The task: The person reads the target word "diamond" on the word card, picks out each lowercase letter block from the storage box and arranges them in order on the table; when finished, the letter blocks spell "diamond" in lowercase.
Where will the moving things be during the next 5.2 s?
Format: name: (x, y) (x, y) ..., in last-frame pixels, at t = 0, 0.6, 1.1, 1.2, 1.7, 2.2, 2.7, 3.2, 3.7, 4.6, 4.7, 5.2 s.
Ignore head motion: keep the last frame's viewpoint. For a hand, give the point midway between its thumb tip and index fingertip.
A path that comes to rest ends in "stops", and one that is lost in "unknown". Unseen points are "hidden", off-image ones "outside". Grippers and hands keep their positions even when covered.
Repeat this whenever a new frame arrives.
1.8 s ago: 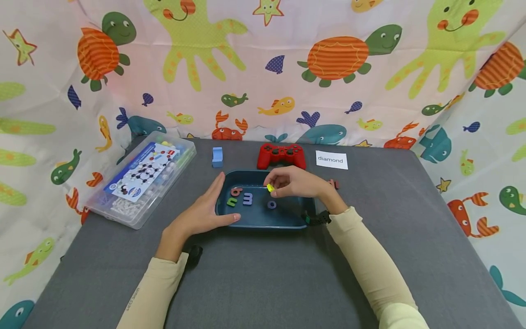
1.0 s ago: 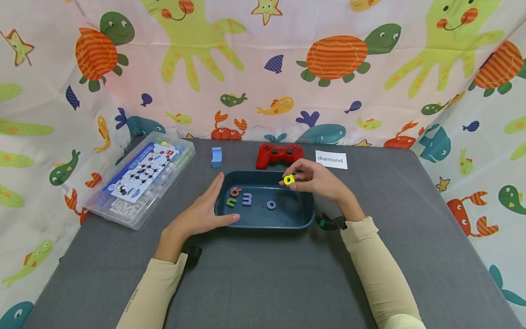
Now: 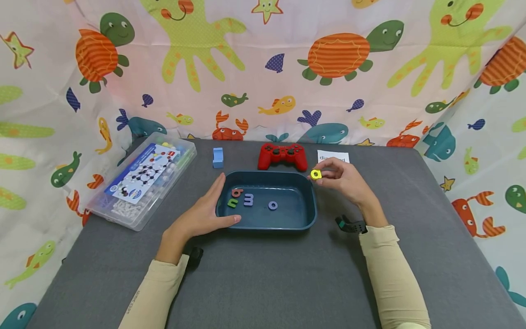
yellow letter a block: (316, 175) (334, 172) (346, 176) (347, 177) (348, 184) (345, 185) stops
right hand: (318, 175) (335, 173) (347, 177) (348, 178) (350, 184) (348, 186) (348, 186) (348, 186) (348, 186) (348, 185) (348, 184) (369, 160)

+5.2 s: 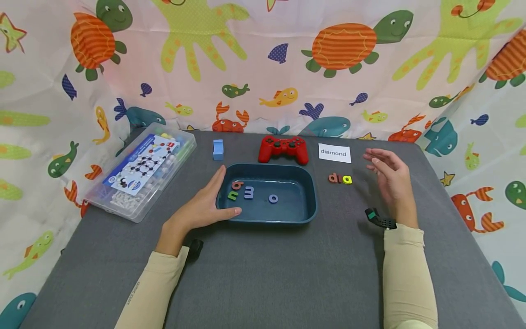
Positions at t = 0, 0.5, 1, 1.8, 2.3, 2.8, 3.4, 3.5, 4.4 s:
right hand: (371, 154) (370, 130) (317, 121) (260, 146) (248, 164) (244, 179) (246, 192) (247, 193) (249, 198)

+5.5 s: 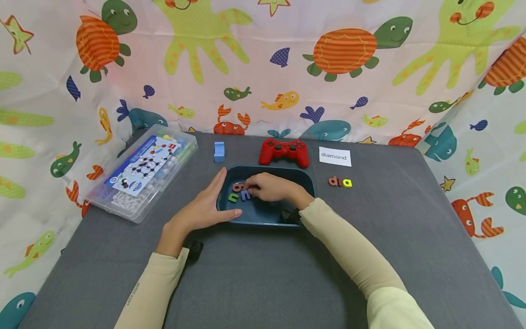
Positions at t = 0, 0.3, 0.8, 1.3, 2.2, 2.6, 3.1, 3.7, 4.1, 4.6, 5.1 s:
purple letter m block: (247, 195) (245, 192) (244, 190) (246, 188) (247, 181) (258, 176) (276, 169) (295, 165) (308, 167) (325, 167) (345, 167)
right hand: (249, 192) (248, 189) (246, 187) (247, 187) (246, 182) (256, 174) (274, 169) (293, 164) (308, 167) (325, 167) (345, 168)

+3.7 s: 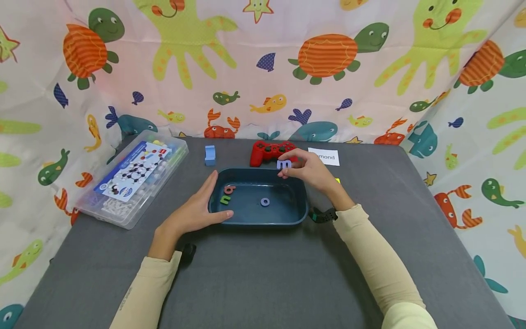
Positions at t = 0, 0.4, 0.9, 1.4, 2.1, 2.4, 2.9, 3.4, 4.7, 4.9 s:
purple letter m block: (284, 165) (297, 167) (314, 166) (333, 166) (348, 173) (349, 179) stops
right hand: (283, 165) (297, 167) (314, 166) (333, 167) (349, 172) (349, 177) stops

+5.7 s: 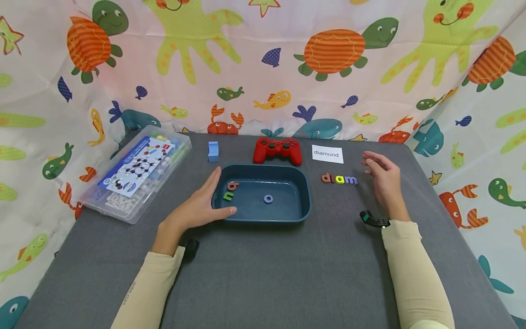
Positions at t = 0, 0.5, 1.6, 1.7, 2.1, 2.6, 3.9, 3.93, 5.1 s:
purple letter o block: (268, 198) (268, 198) (268, 198) (268, 198) (268, 198) (268, 198) (263, 197) (263, 196) (273, 175)
right hand: (365, 156) (361, 127) (264, 152) (261, 157) (257, 176) (259, 192) (264, 198) (263, 197) (271, 177)

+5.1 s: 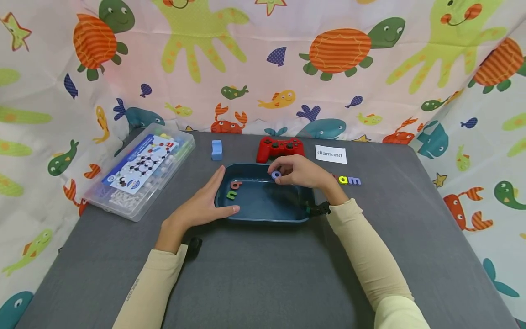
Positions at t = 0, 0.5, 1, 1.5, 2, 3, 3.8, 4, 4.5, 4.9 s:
purple letter o block: (276, 175) (294, 170) (309, 165) (322, 169) (334, 170) (355, 169) (368, 175) (368, 179) (366, 182) (366, 183)
right hand: (274, 176) (291, 172) (307, 167) (320, 168) (331, 171) (352, 169) (365, 175) (366, 179) stops

